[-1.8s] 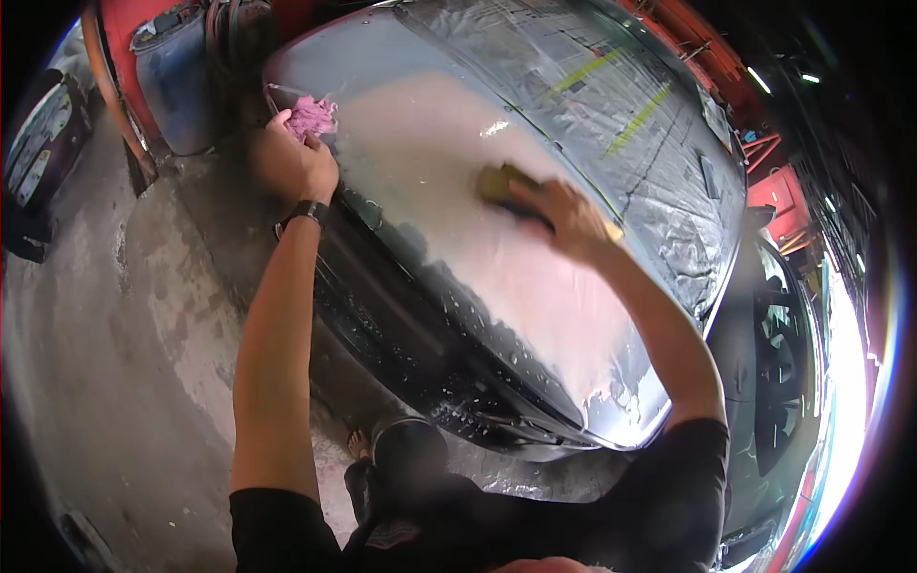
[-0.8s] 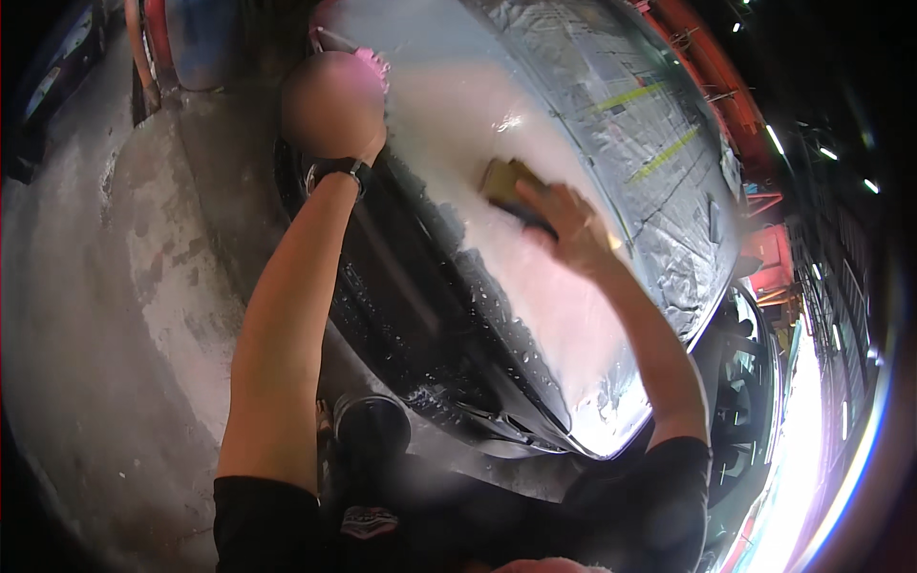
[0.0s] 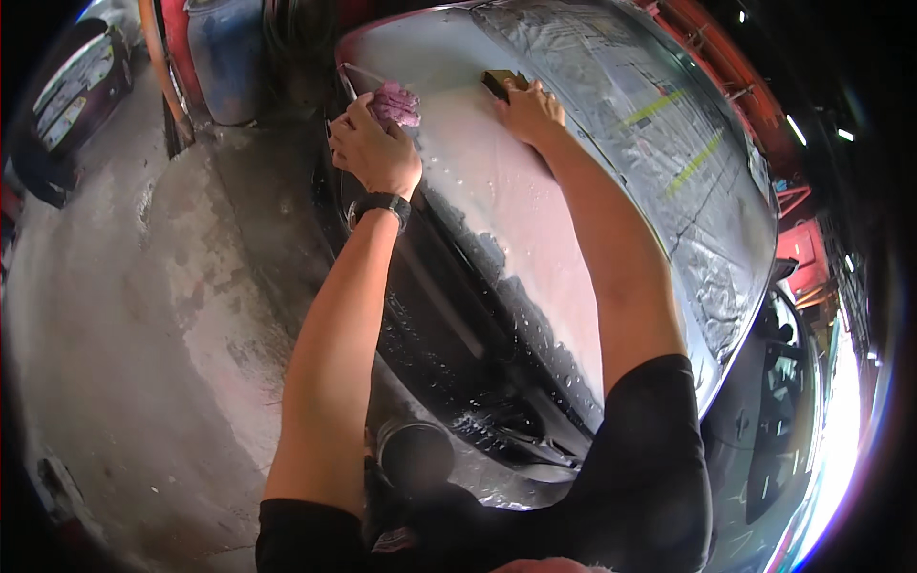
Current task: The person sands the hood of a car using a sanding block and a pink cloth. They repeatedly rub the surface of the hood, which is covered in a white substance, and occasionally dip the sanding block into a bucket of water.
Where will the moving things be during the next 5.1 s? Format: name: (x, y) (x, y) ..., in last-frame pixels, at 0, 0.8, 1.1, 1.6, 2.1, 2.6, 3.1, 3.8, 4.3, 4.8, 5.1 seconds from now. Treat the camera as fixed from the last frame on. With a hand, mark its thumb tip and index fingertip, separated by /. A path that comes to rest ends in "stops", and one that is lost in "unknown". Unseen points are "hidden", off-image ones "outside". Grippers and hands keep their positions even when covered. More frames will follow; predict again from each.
long sanding block with yellow sandpaper: (513, 93) (544, 241) (558, 130) (579, 155) (573, 194) (562, 141) (564, 148) (577, 268) (567, 202) (557, 137) (541, 230)
pink cloth: (393, 106) (375, 112) (396, 102) (389, 106) (454, 119) (418, 119) (423, 116) (415, 114) (409, 113) (426, 106) (409, 112)
left hand: (387, 124)/(365, 94) (368, 128)/(347, 103) (390, 119)/(369, 93) (387, 119)/(367, 93) (436, 125)/(452, 105) (452, 151)/(455, 131) (444, 156)/(457, 131) (437, 144)/(443, 130) (400, 129)/(400, 101) (421, 123)/(415, 94) (401, 124)/(396, 96)
right hand: (496, 102)/(502, 80) (512, 256)/(513, 209) (534, 127)/(539, 101) (556, 163)/(558, 132) (565, 208)/(563, 172) (537, 136)/(544, 112) (535, 130)/(543, 110) (552, 278)/(582, 246) (537, 199)/(566, 180) (523, 129)/(559, 116) (509, 241)/(543, 202)

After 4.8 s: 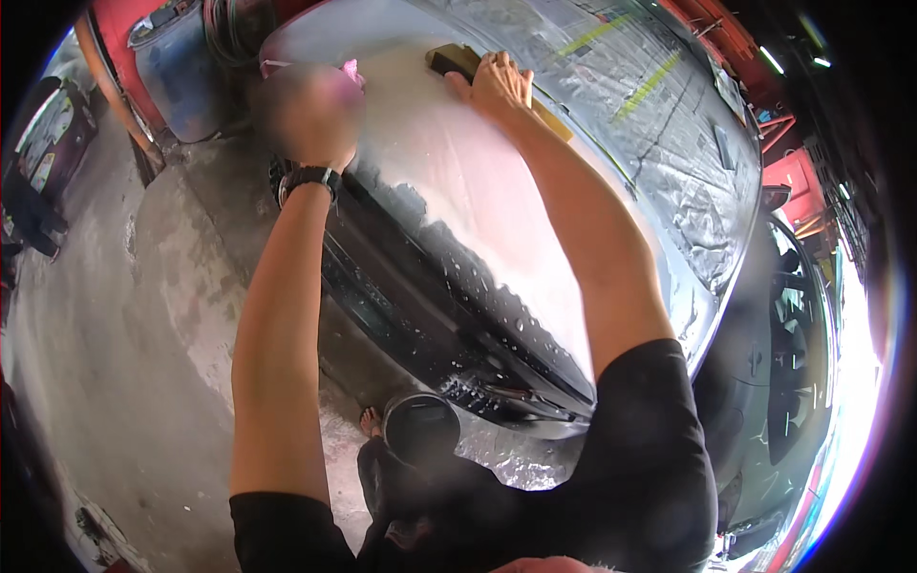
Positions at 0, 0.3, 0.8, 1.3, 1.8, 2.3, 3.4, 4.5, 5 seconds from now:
long sanding block with yellow sandpaper: (484, 82) (472, 175) (529, 240) (545, 210) (561, 154) (585, 143) (440, 60) (620, 313) (679, 270)
pink cloth: (341, 83) (325, 95) (328, 95) (316, 99) (331, 89) (340, 84) (328, 87) (337, 92) (360, 113)
left hand: (339, 100)/(328, 75) (321, 106)/(310, 82) (320, 109)/(308, 83) (305, 109)/(293, 86) (318, 99)/(308, 78) (325, 97)/(315, 75) (329, 106)/(313, 82) (345, 109)/(319, 75) (485, 211)/(445, 159)
right hand: (445, 82)/(484, 62) (440, 193)/(472, 147) (508, 265)/(536, 213) (519, 228)/(547, 187) (536, 159)/(564, 138) (559, 146)/(586, 130) (399, 62)/(435, 40) (599, 332)/(628, 289) (658, 278)/(677, 241)

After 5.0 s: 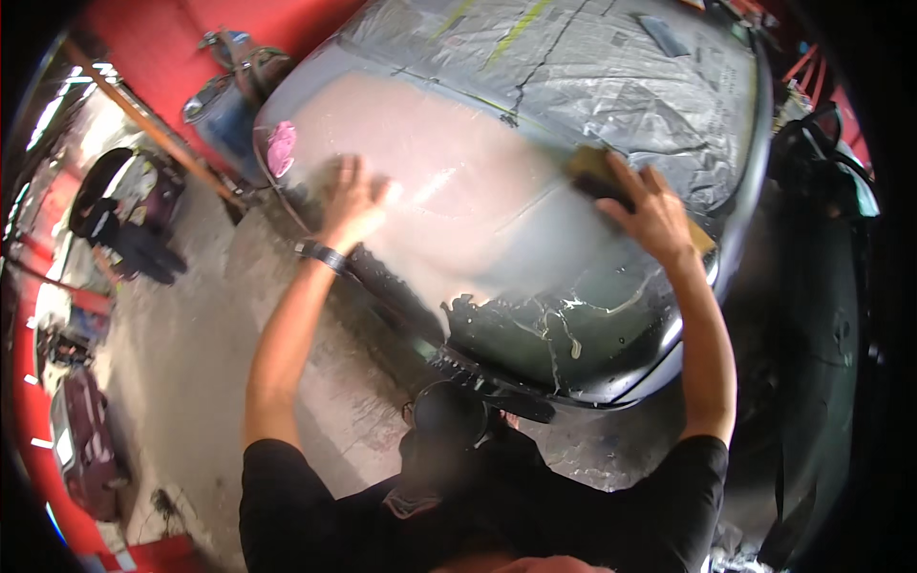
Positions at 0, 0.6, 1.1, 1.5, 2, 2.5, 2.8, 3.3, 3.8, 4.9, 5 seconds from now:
long sanding block with yellow sandpaper: (630, 195) (641, 200) (640, 198) (644, 203) (640, 202) (644, 204) (641, 199) (649, 198) (643, 202) (594, 188) (612, 198)
left hand: (389, 187)/(356, 158) (371, 112)/(326, 110) (326, 100)/(293, 107) (392, 123)/(346, 120) (540, 221)/(478, 188) (514, 190)/(456, 150) (421, 112)/(376, 102) (352, 80)/(322, 82) (400, 116)/(355, 111) (507, 307)/(476, 249) (512, 303)/(481, 246)
right hand: (602, 210)/(612, 158) (634, 226)/(644, 164) (638, 231)/(644, 170) (625, 213)/(637, 161) (613, 202)/(628, 155) (621, 204)/(635, 157) (628, 211)/(640, 159) (650, 229)/(657, 172) (624, 209)/(635, 157) (582, 163)/(574, 127) (601, 168)/(598, 136)

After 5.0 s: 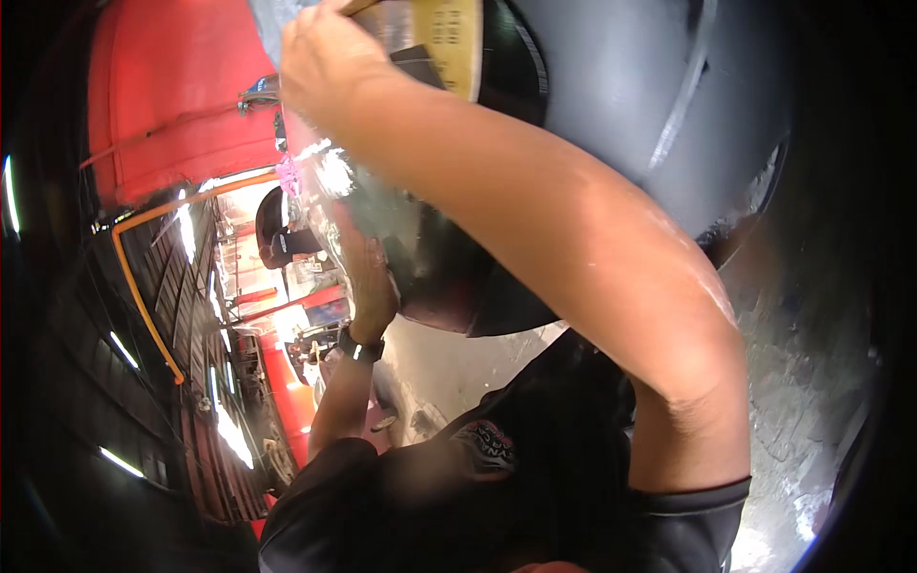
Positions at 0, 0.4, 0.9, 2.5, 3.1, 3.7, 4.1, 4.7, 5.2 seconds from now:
long sanding block with yellow sandpaper: (418, 46) (427, 17) (383, 183) (349, 132) (358, 145) (358, 142) (347, 136) (352, 156) (342, 127)
left hand: (373, 239)/(340, 206) (377, 222)/(346, 199) (353, 240)/(348, 219) (342, 250)/(348, 210) stops
right hand: (315, 93)/(299, 66) (378, 63)/(345, 28) (393, 207)/(365, 185) (368, 155)/(342, 134) (368, 157)/(341, 138) (386, 163)/(351, 141) (365, 158)/(340, 134) (379, 178)/(344, 155) (362, 147)/(336, 124)

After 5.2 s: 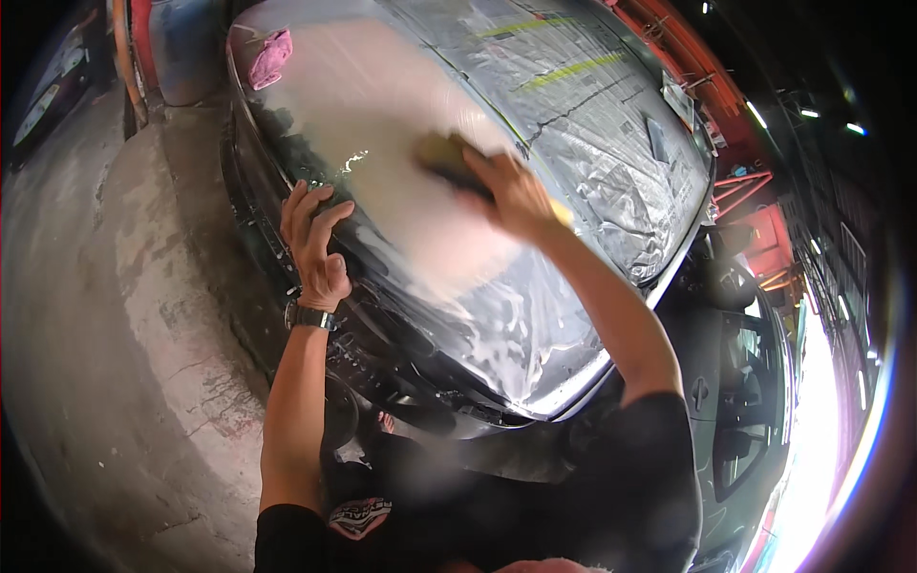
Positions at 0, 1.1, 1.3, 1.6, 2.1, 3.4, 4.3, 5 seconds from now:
long sanding block with yellow sandpaper: (481, 173) (507, 215) (521, 161) (489, 176) (450, 112) (428, 200) (392, 94) (404, 162)
left hand: (339, 256)/(349, 205) (338, 257)/(345, 207) (345, 258)/(356, 204) (339, 258)/(345, 204) (348, 256)/(357, 205) (357, 249)/(357, 206) (364, 253)/(364, 207) (353, 251)/(351, 209)
right hand: (460, 200)/(467, 154) (488, 246)/(494, 195) (499, 181)/(510, 140) (467, 203)/(473, 156) (427, 126)/(438, 95) (399, 220)/(391, 174) (363, 99)/(365, 71) (379, 180)/(371, 141)

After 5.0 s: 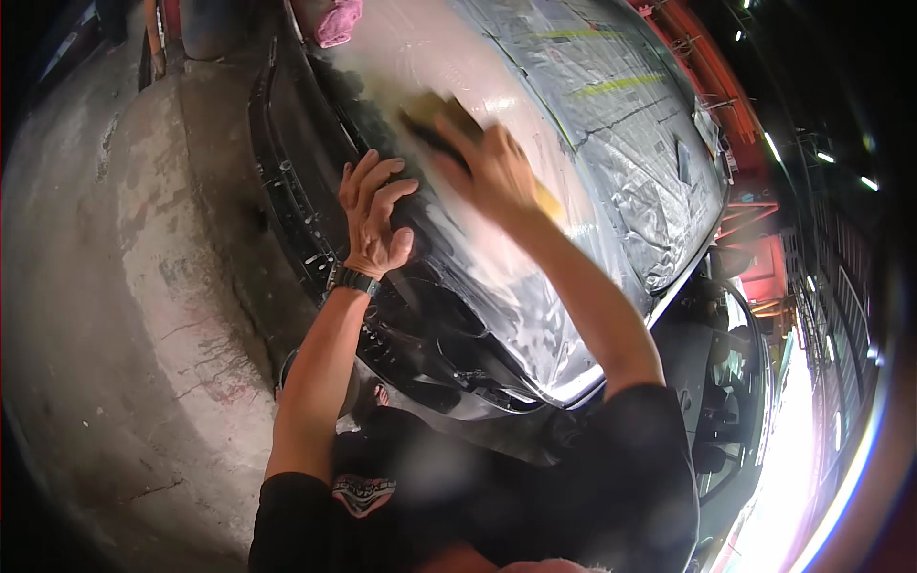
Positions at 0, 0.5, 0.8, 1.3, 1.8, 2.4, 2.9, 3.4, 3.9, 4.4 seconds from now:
long sanding block with yellow sandpaper: (468, 149) (441, 66) (469, 119) (485, 173) (501, 178) (519, 182) (506, 121) (510, 89) (538, 88) (547, 112)
right hand: (440, 161)/(439, 122) (408, 66)/(413, 38) (438, 136)/(438, 99) (464, 201)/(463, 156) (474, 200)/(483, 151) (493, 205)/(500, 159) (485, 134)/(494, 100) (489, 101)/(499, 71) (516, 97)/(527, 72) (522, 110)/(536, 86)

